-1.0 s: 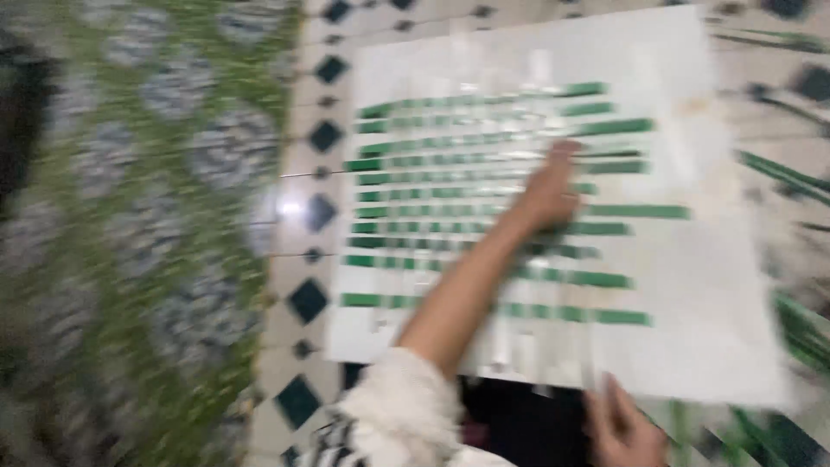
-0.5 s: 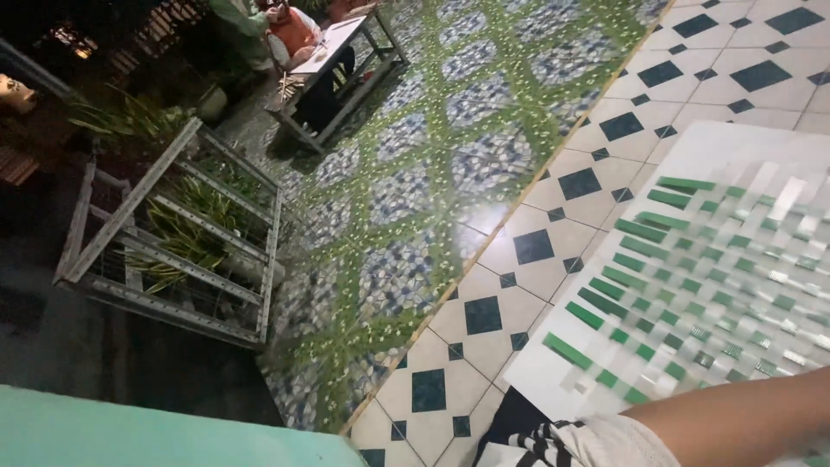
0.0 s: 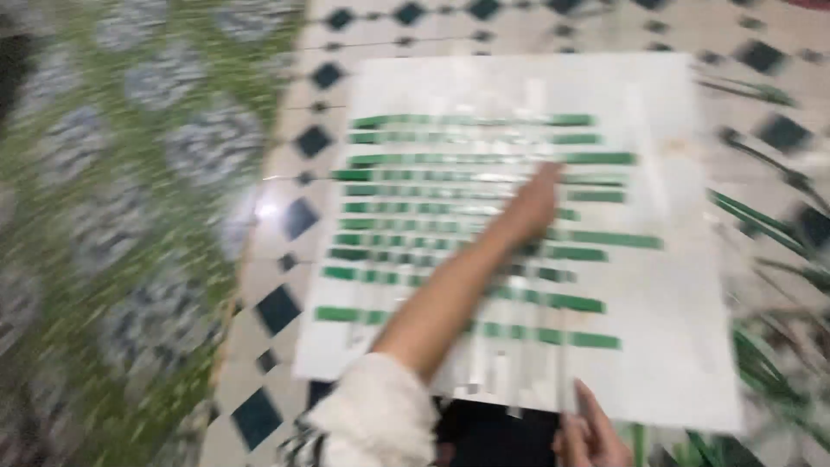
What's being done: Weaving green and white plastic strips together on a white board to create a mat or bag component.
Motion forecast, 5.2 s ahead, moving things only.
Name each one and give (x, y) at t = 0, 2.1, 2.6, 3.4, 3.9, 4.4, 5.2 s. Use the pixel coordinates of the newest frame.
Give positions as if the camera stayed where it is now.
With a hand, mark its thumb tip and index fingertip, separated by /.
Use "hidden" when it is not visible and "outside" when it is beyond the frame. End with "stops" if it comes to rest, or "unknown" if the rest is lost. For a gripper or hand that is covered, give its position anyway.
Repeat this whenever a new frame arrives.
translucent white plastic strip: (564, 331) hidden hidden (585, 295) (577, 274) (578, 287) (576, 262)
left hand: (553, 190)/(559, 165) (573, 166)/(575, 144) (578, 169)/(579, 142) (597, 179)/(583, 142) (592, 179)/(581, 122) (586, 173)/(576, 118) (552, 131)/(569, 112)

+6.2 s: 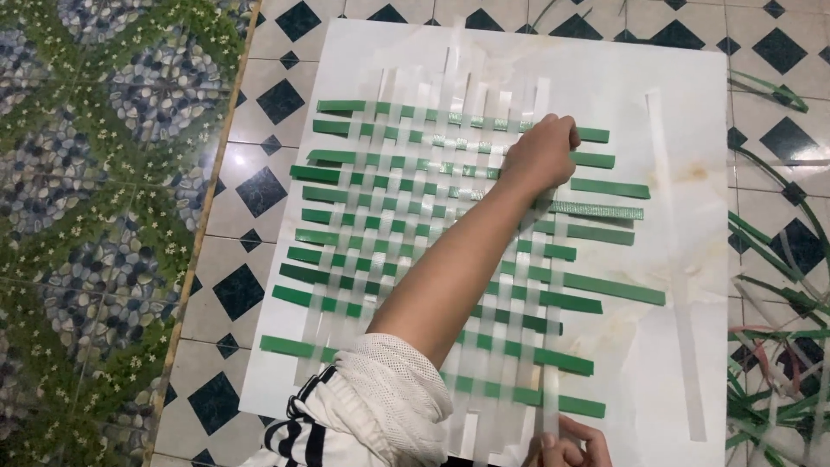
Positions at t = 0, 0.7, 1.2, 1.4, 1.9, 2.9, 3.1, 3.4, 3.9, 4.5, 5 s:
translucent white plastic strip: (552, 313) (552, 310) (554, 310) (553, 307) (552, 306) (556, 295) (555, 297) (556, 291) stops
left hand: (546, 158)/(573, 149) (568, 180)/(576, 151) (568, 174)/(582, 132) (577, 179)/(587, 123) (580, 189)/(584, 138) (584, 179)/(573, 111) (583, 178)/(569, 139) (580, 175)/(563, 137) (578, 173)/(562, 131) (581, 179)/(592, 106) (575, 183)/(586, 117)

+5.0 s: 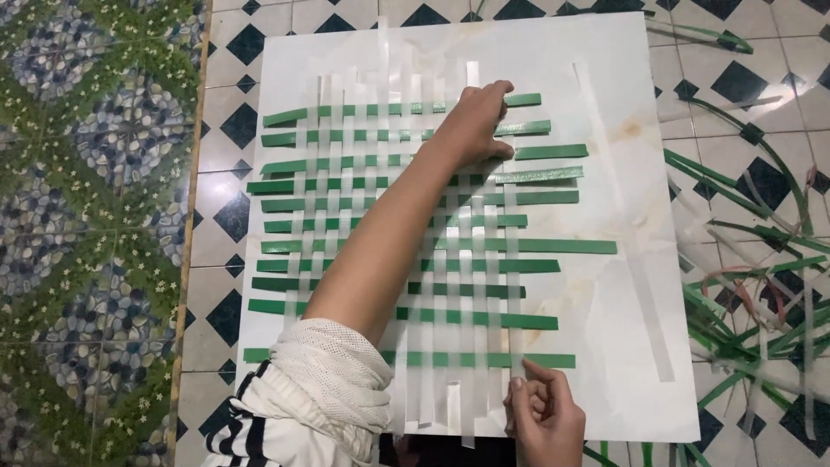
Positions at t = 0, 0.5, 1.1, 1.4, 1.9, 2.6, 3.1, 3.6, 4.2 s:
translucent white plastic strip: (511, 257) (512, 255) (514, 249) (513, 253) (511, 245) (507, 229) (505, 225) (498, 225) (506, 235)
left hand: (513, 156)/(513, 91) (493, 139)/(508, 95) (492, 129)/(504, 77) (490, 128)/(507, 86) (441, 157)/(410, 112) (435, 156)/(406, 123) (435, 156)/(404, 120) (434, 155)/(401, 118) (366, 376)/(385, 302)
right hand: (519, 381)/(520, 369) (521, 383)/(523, 363) (522, 372)/(524, 352) (523, 375)/(530, 356) (520, 380)/(524, 362) (516, 359)/(519, 335) (511, 373)/(519, 354) (521, 369)/(526, 351) (528, 392)/(528, 373)

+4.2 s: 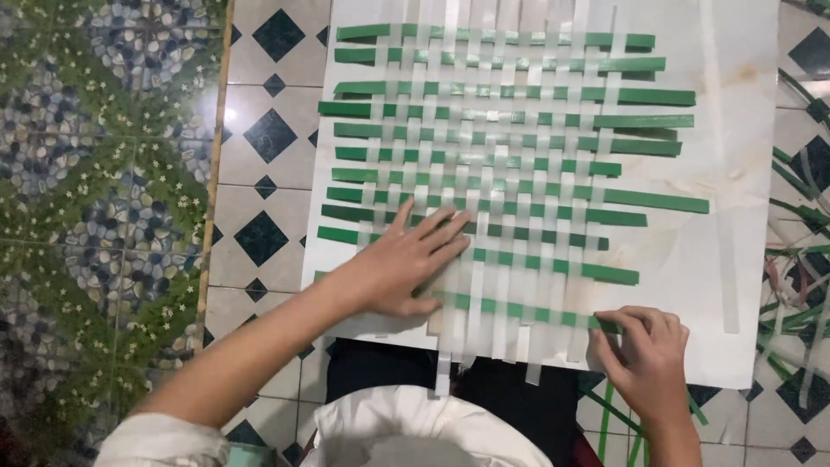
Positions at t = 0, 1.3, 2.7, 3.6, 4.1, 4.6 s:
translucent white plastic strip: (597, 182) (593, 191) (590, 200) (583, 175) stops
left hand: (449, 304)/(474, 235) (439, 290)/(461, 247) (424, 291)/(460, 248) (449, 246)/(419, 182) (448, 237)/(422, 178) (448, 234)/(419, 179)
right hand: (596, 337)/(599, 320) (643, 193)/(625, 182) (616, 216)/(599, 216) (502, 260)/(550, 203) (517, 238)/(551, 192) (523, 236)/(549, 186)

